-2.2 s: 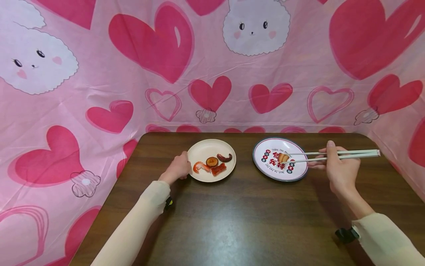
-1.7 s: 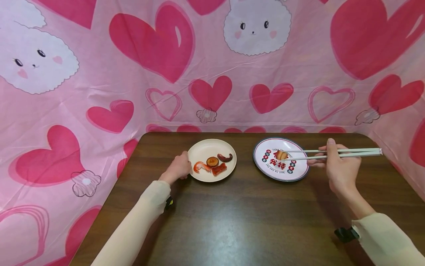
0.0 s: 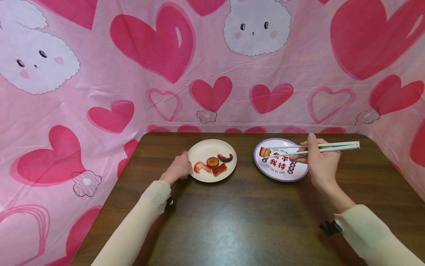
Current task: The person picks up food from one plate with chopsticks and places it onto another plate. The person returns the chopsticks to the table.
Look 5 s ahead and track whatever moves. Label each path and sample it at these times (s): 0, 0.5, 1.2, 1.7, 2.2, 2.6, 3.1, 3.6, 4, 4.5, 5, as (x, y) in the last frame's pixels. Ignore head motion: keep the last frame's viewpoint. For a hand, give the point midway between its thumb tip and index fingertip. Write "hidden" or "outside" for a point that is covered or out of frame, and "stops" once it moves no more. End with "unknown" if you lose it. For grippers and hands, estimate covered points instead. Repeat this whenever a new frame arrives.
striped pork belly piece: (265, 152) (259, 151) (250, 150) (245, 150) (240, 148) (235, 147) (231, 148) (225, 148) (222, 149) (217, 150) (211, 150)
pair of pale green chopsticks: (313, 149) (306, 147) (293, 145) (285, 143) (279, 142) (274, 142) (267, 142) (261, 141) (256, 141) (249, 142) (241, 142)
right hand: (307, 139) (300, 137) (287, 136) (280, 134) (274, 132) (269, 131) (263, 133) (256, 132) (252, 132) (244, 132) (237, 133)

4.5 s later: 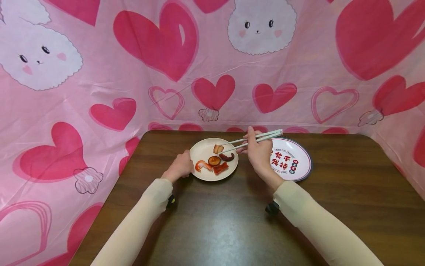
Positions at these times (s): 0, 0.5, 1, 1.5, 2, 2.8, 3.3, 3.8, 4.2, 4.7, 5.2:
striped pork belly piece: (218, 149) (213, 149) (208, 150) (207, 152) (206, 153) stops
pair of pale green chopsticks: (252, 141) (244, 141) (236, 141) (233, 141) (229, 142) (228, 143) (229, 143) (236, 142) (242, 144) (249, 149) (260, 152)
right hand: (247, 132) (239, 132) (231, 132) (228, 133) (225, 134) (224, 135) (225, 135) (232, 134) (237, 135) (244, 141) (253, 145)

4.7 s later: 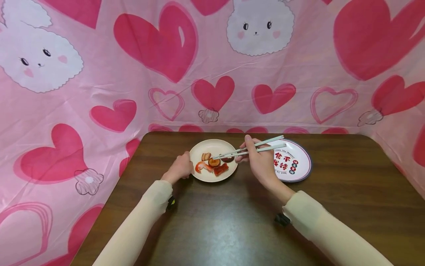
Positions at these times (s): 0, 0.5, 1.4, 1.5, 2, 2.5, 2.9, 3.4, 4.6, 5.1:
pair of pale green chopsticks: (248, 149) (259, 152) (269, 157) (270, 158) (268, 164) (262, 173) (256, 182) (252, 188) (248, 191) (245, 191)
right hand: (244, 141) (252, 146) (262, 151) (262, 153) (257, 163) (248, 174) (245, 187) (249, 193) (246, 194) (245, 194)

